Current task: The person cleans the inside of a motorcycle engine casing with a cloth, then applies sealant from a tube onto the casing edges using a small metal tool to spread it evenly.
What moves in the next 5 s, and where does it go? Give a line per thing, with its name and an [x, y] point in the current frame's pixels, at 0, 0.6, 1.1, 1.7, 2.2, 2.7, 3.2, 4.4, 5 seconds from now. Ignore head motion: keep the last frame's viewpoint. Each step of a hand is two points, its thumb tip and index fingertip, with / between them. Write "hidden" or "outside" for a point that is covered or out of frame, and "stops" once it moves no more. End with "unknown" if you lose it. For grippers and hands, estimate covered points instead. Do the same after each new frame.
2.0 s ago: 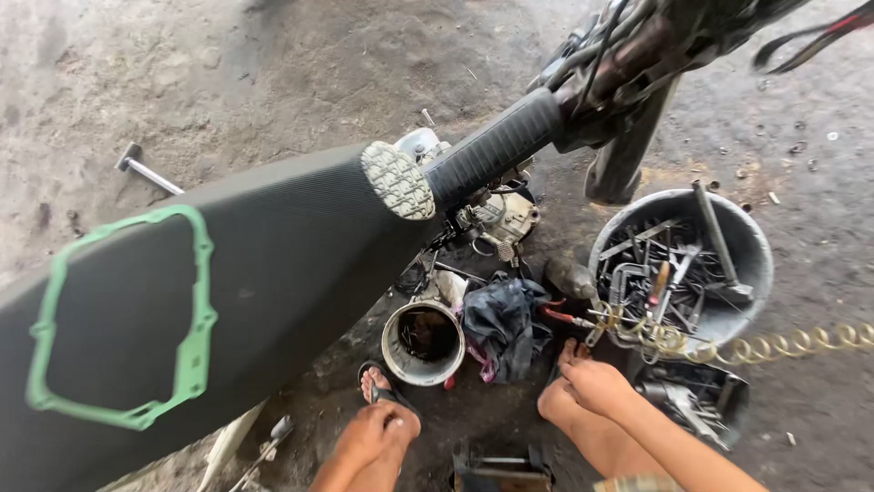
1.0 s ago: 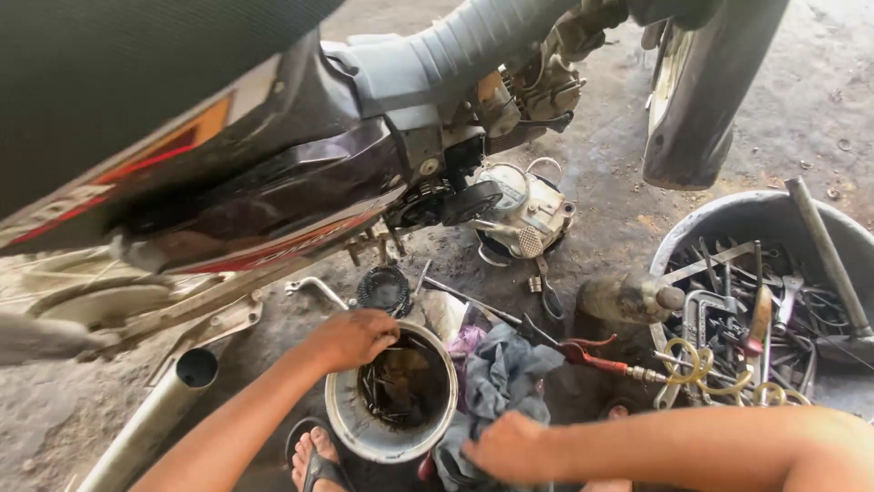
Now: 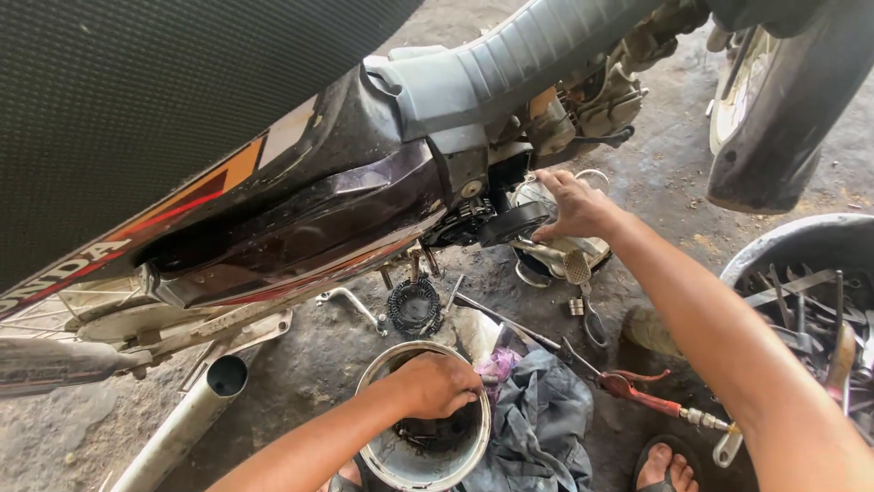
metal engine casing: [557, 232] [556, 222] [578, 217] [638, 202] [683, 218] [638, 323] [618, 390] [606, 330] [670, 300]
gray cloth: [538, 426] [538, 426] [538, 426] [530, 409] [524, 398] [514, 372] [553, 366] [551, 423] [540, 385]
left hand: [470, 399]/[473, 392] [474, 408]/[478, 403] [489, 441]/[490, 433] unknown
right hand: [536, 242]/[538, 171] [528, 248]/[539, 171] [582, 249]/[597, 156] [665, 269]/[743, 154] [862, 213]/[779, 183] [747, 282]/[675, 282] [657, 333]/[607, 341] [668, 290]/[616, 291] [761, 247]/[701, 251]

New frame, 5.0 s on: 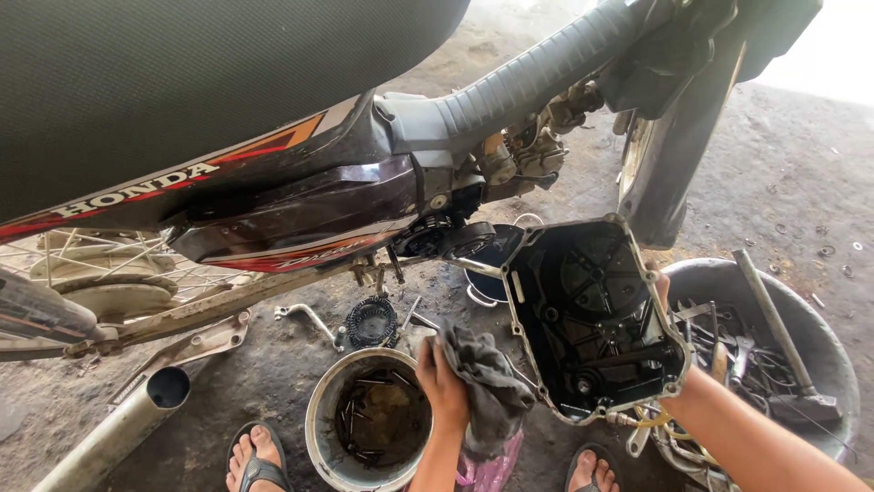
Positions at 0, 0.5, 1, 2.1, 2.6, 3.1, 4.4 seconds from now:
metal engine casing: [594, 318] [561, 336] [569, 308] [572, 313] [518, 367] [500, 386] [438, 392]
gray cloth: [488, 387] [497, 362] [526, 380] [524, 421] hidden hidden [531, 402]
left hand: [444, 340]/[454, 349] [494, 316]/[485, 324] [515, 350]/[512, 361] [495, 360]/[493, 373] [472, 347]/[489, 340] [457, 361]/[474, 351] [380, 405]/[402, 389]
right hand: [651, 264]/[611, 268] [625, 277]/[586, 274] [640, 259]/[596, 253] [634, 258]/[600, 259] [576, 300]/[540, 306] [551, 319]/[524, 328] [529, 399]/[517, 383]

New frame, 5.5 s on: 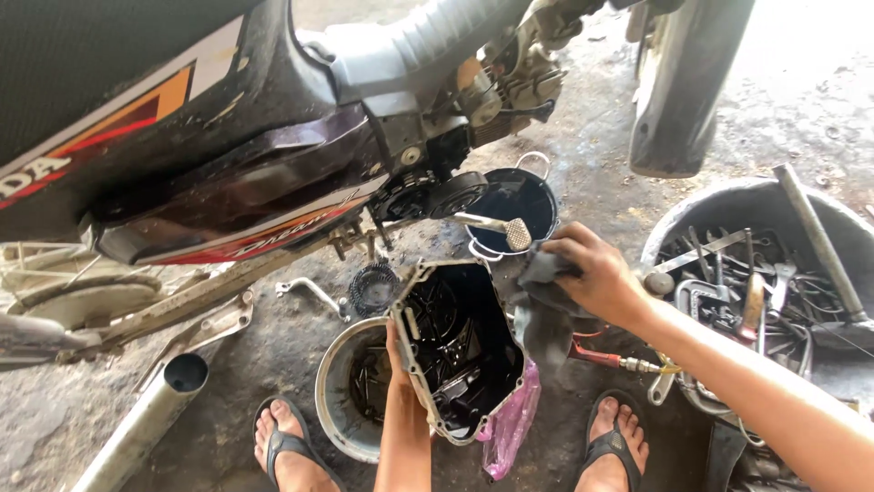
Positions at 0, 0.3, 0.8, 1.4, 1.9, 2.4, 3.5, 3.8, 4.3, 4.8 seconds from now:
metal engine casing: [457, 350] [480, 358] [494, 380] [470, 366] [442, 353] [439, 373] [401, 340] [395, 340] [392, 335] [395, 351]
gray cloth: [546, 303] [565, 255] [570, 270] [591, 284] [569, 319] [561, 266] [566, 324] [552, 326] [524, 378] [524, 379]
left hand: [392, 318]/[419, 300] [422, 317]/[452, 306] [438, 320]/[466, 307] [408, 321]/[437, 310] [380, 320]/[405, 304] [378, 330]/[404, 315] [377, 330]/[405, 302] [372, 337]/[400, 308] [365, 338]/[393, 305] [368, 324]/[401, 286]
right hand: [558, 281]/[544, 251] [513, 298]/[494, 275] [512, 317]/[481, 280] [525, 307]/[507, 267] [510, 340]/[497, 313] [509, 309]/[477, 276] [522, 375]/[503, 343] [509, 359]/[494, 316] [496, 435]/[468, 383] [537, 371]/[524, 344]

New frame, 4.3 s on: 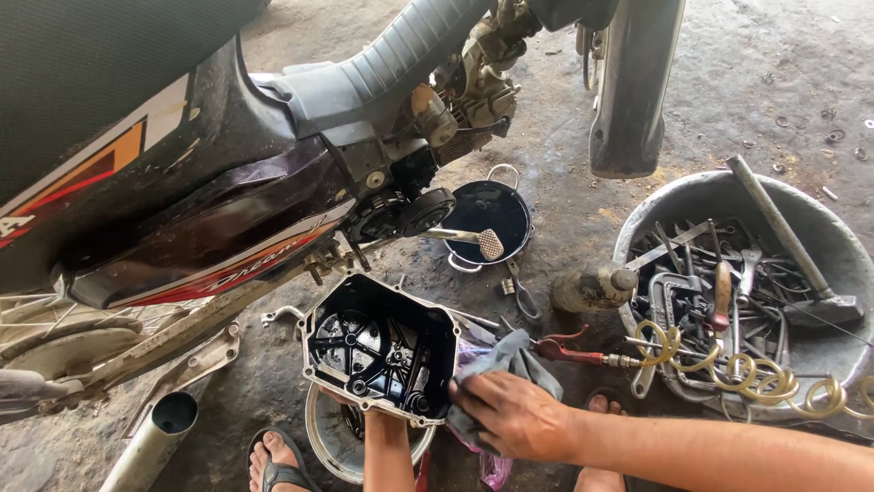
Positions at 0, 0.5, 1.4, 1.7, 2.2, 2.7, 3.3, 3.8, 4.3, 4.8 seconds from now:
metal engine casing: [381, 350] [383, 365] [478, 342] [497, 341] [481, 339] [482, 338] [477, 338] [493, 336] [527, 339] [812, 422]
gray cloth: [503, 380] [508, 382] [551, 397] [551, 397] [551, 397] [551, 397] [551, 397] [551, 397] [551, 397] [570, 381]
left hand: [353, 355]/[379, 320] [352, 341]/[383, 300] [411, 346]/[432, 321] [403, 316]/[411, 299] [339, 337]/[341, 331] [312, 346]/[320, 337] [326, 327]/[333, 325] [435, 325]/[437, 312] [349, 330]/[354, 319] [526, 392]/[524, 345]
right hand: [483, 440]/[451, 391] [523, 373]/[509, 347] [537, 346]/[533, 351] [554, 338]/[552, 343] [533, 328]/[538, 328] [527, 328]/[533, 318] [535, 364]/[543, 336] [534, 338]/[543, 344] [587, 342]/[594, 341] outside

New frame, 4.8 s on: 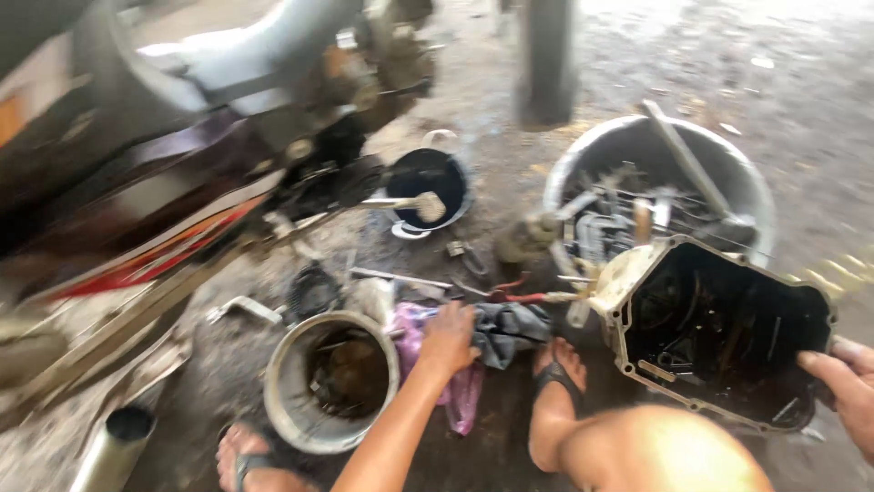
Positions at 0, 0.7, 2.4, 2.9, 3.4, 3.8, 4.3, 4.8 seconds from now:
metal engine casing: [713, 332] [791, 481] hidden hidden hidden hidden hidden hidden
gray cloth: [508, 332] [521, 333] [524, 341] stops
purple plastic bag: [444, 372] [444, 372] [416, 352] [448, 374] [444, 375] [428, 365] [437, 367] [436, 374]
left hand: [476, 355]/[469, 312] [483, 366]/[489, 312] [451, 368]/[434, 341] [493, 347]/[477, 322] [464, 344]/[459, 338] [431, 376]/[433, 357] [434, 361]/[440, 353] [438, 383]/[442, 356]
right hand: [804, 362]/[791, 366] outside unknown

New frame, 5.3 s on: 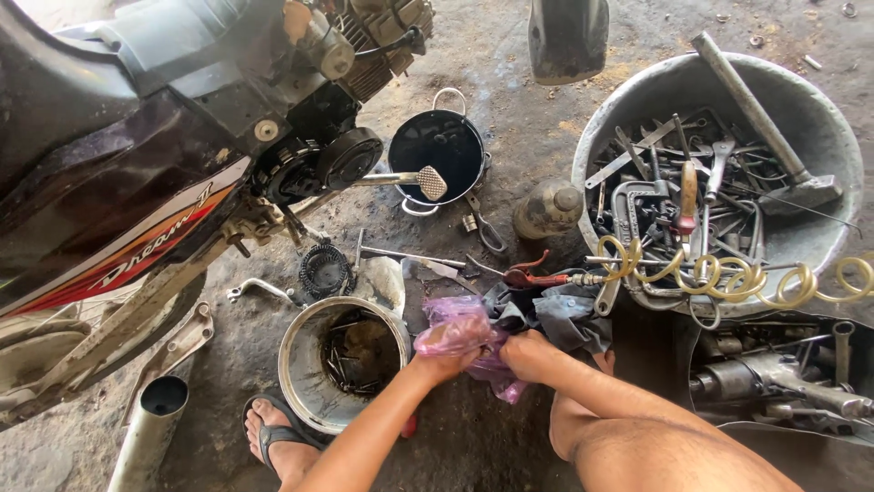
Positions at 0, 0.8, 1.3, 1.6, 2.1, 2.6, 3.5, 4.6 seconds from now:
purple plastic bag: [471, 342] [496, 391] [468, 425] stops
sealant tube: hidden [439, 396] [404, 367] [382, 357] [382, 322] [401, 310] [395, 318] [390, 352]
left hand: [476, 347]/[482, 334] [448, 411]/[460, 386] [382, 363]/[388, 332] [377, 384]/[380, 368] [382, 367]/[387, 359] [398, 349]/[403, 356] [387, 342]/[408, 345] [380, 363]/[394, 357]
right hand: [514, 362]/[514, 362] [495, 390]/[465, 350] [407, 355]/[405, 350] [378, 334]/[378, 331] [400, 363]/[400, 359] [423, 341]/[414, 339] [407, 338]/[387, 339] [395, 356]/[389, 353]

